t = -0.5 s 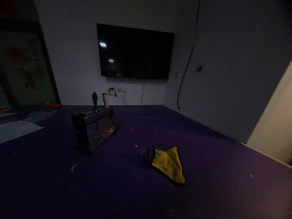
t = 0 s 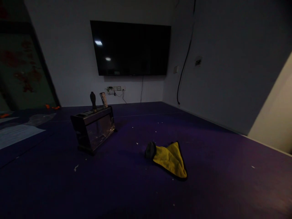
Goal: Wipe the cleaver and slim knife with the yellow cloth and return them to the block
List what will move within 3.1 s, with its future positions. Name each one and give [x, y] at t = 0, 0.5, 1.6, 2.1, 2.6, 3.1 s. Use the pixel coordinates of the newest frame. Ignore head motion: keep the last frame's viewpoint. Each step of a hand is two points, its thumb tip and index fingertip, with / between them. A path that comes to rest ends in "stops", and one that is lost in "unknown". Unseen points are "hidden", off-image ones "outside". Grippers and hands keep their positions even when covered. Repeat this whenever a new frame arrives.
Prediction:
slim knife with black handle: [94, 103] [94, 103] hidden hidden [150, 81] [178, 90]
cleaver with pale patterned handle: [104, 101] [104, 101] hidden hidden [168, 89] [186, 94]
black and steel knife block: [94, 128] [94, 128] hidden hidden [153, 113] [179, 115]

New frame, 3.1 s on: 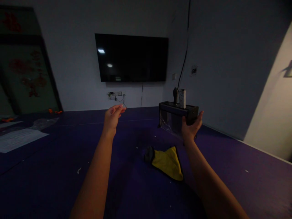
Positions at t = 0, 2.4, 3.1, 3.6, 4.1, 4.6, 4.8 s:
slim knife with black handle: [175, 98] [186, 103] stops
cleaver with pale patterned handle: [182, 101] [190, 106] stops
black and steel knife block: [177, 120] [184, 126] stops
left hand: [123, 105]/[124, 106] [115, 104]/[113, 107] unknown
right hand: [182, 118]/[202, 113] [200, 123]/[199, 123] unknown

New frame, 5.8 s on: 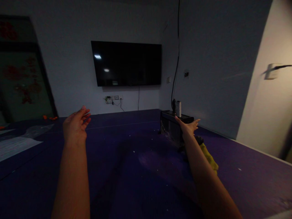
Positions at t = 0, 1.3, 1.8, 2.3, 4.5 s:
slim knife with black handle: [174, 108] [170, 93] [141, 98] [128, 101] [94, 111]
cleaver with pale patterned handle: [179, 109] [179, 100] [155, 103] [141, 104] [103, 111]
black and steel knife block: [175, 129] [167, 117] [136, 126] [126, 128] [99, 133]
yellow and grey cloth: [208, 157] [208, 157] [208, 157] [208, 157] [180, 142]
left hand: [86, 108]/[84, 111] [97, 105]/[99, 110] [120, 114]/[115, 106] [113, 115]/[110, 112] [88, 110]/[84, 109]
right hand: [174, 118]/[199, 120] [175, 112]/[183, 106] [154, 117]/[154, 112] [147, 117]/[150, 107] [167, 123]/[166, 122]

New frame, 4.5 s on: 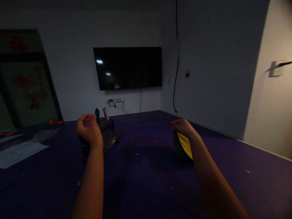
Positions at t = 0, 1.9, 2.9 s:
yellow and grey cloth: [184, 144] [143, 181] [148, 182]
left hand: [92, 115]/[89, 114] [112, 114]/[111, 113] unknown
right hand: [170, 124]/[169, 124] [149, 154]/[146, 160] [151, 147]/[147, 153]

